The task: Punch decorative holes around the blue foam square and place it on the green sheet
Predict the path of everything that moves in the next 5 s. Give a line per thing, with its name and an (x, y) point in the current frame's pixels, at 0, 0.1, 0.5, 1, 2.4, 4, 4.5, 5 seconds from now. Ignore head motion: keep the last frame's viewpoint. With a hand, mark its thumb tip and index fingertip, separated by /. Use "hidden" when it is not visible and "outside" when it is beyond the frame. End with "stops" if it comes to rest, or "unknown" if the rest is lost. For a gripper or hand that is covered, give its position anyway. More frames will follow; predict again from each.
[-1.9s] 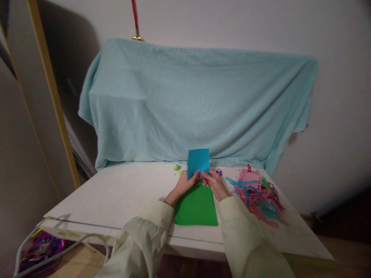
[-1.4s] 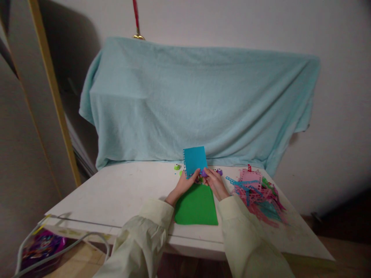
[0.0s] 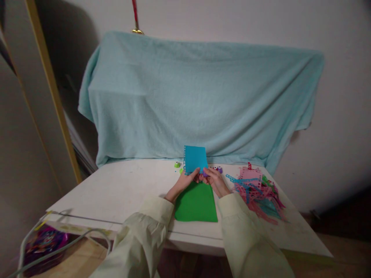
purple monster craft punch: (204, 174) (204, 174) (204, 173) (206, 173) (206, 173) (210, 172) (212, 170) (214, 168)
right hand: (205, 169)/(203, 174) (205, 169)/(202, 174) (205, 168)/(201, 174) (207, 167)/(202, 174) (206, 167)/(203, 174) (211, 165)/(207, 173) unknown

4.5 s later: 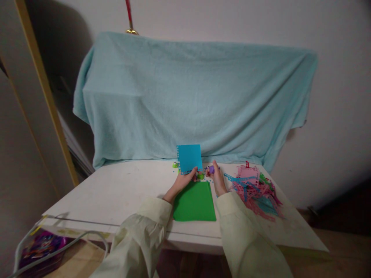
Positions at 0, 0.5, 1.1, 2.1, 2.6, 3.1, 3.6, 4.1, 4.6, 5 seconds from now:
blue foam square: (190, 158) (189, 158) (188, 159) (189, 159) (190, 160) (190, 159) (191, 159) (198, 156) (197, 155) (194, 153)

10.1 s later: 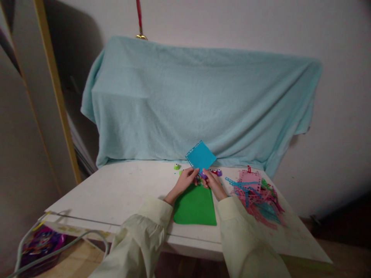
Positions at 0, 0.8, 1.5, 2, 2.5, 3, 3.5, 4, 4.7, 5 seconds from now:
purple monster craft punch: (204, 176) (203, 177) (202, 177) (201, 178) (206, 176) (207, 176) (205, 177) (204, 177) (207, 176) (213, 172)
right hand: (205, 170)/(203, 178) (203, 171)/(204, 179) (203, 172)/(202, 179) (202, 173)/(203, 178) (206, 169)/(204, 178) (207, 169)/(206, 178) (204, 170)/(205, 180) (204, 171)/(205, 180) (205, 170)/(207, 178) (217, 165)/(210, 174)

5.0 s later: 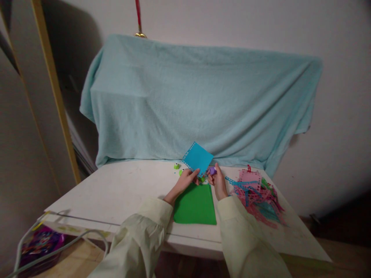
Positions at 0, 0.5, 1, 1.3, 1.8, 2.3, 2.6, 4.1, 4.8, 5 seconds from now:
purple monster craft punch: (213, 171) (215, 170) (216, 172) (216, 173) (219, 177) (213, 174) (211, 174) hidden (209, 172) hidden
right hand: (217, 165)/(210, 174) (219, 166)/(212, 172) (217, 166)/(212, 169) (215, 167)/(214, 167) (216, 174)/(214, 163) (210, 177)/(209, 163) (209, 178)/(213, 159) unknown

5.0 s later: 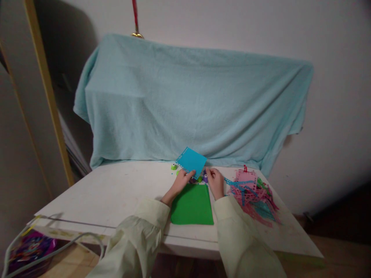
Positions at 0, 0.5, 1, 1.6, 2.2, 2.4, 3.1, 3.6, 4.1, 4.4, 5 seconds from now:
blue foam square: (191, 162) (197, 162) (189, 156) (189, 155) (185, 156) (185, 156) (179, 155) (168, 155) (184, 156) (177, 153) (169, 155)
left hand: (195, 171)/(194, 178) (197, 172)/(197, 177) (189, 165)/(189, 174) (189, 163)/(194, 177) (196, 170)/(196, 175) (196, 170)/(196, 175) (191, 165)/(193, 168) (180, 162)/(184, 161) (189, 165)/(188, 176) (180, 162)/(184, 170) (179, 163)/(184, 165)
right hand: (207, 170)/(207, 174) (206, 169)/(206, 171) (203, 174)/(201, 170) (200, 178)/(198, 173) (201, 178)/(198, 170) (201, 178)/(197, 170) (201, 179)/(197, 171) (200, 178)/(197, 171) (198, 177)/(197, 169) (216, 171)/(221, 163) (212, 174)/(213, 163)

